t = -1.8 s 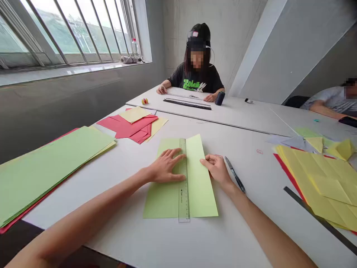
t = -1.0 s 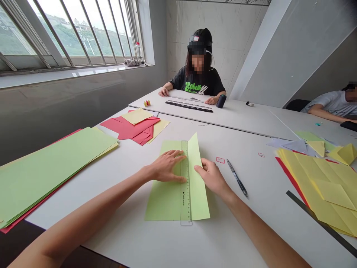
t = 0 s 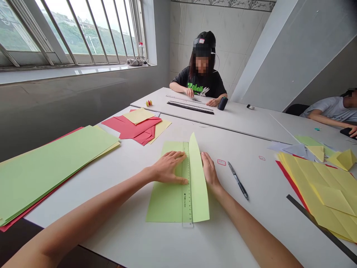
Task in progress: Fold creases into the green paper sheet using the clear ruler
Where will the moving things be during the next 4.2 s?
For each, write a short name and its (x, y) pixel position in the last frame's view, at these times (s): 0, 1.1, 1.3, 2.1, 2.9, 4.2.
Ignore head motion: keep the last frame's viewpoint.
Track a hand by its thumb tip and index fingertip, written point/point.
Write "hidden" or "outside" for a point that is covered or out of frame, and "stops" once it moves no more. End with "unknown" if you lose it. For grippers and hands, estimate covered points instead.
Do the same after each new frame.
clear plastic ruler: (187, 183) (188, 225) (187, 184) (187, 183) (189, 225) (187, 225)
left hand: (189, 184)/(188, 158) (182, 178)/(181, 172) (186, 182)/(187, 165) (188, 184)/(188, 158) (185, 179)/(184, 169) (184, 179)/(182, 173)
right hand: (204, 152)/(198, 160) (189, 158)/(189, 151) (193, 152)/(194, 148) (196, 170)/(196, 169) (199, 195)/(194, 195) (200, 246)/(188, 251)

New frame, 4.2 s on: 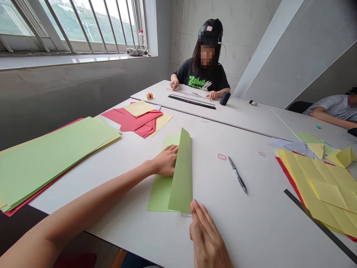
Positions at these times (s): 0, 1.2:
right hand: (198, 234)/(187, 238) (191, 147)/(191, 142)

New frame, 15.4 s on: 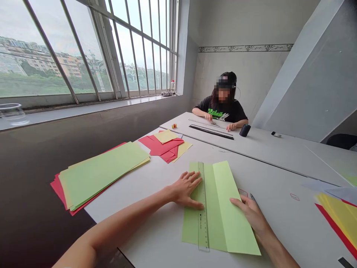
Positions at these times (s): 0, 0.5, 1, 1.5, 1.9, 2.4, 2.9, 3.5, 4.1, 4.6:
creased green paper sheet: (215, 205) (215, 213) (218, 208) (220, 207) stops
right hand: (230, 198)/(226, 197) (233, 207)/(229, 207) (236, 207)/(232, 207) (237, 209)/(233, 206) (238, 209)/(233, 205) (238, 208)/(233, 205) stops

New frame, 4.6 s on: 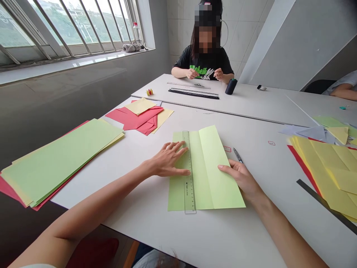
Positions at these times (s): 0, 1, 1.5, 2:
right hand: (219, 165)/(214, 164) (217, 163)/(208, 162) (214, 151)/(208, 155) (203, 151)/(207, 157)

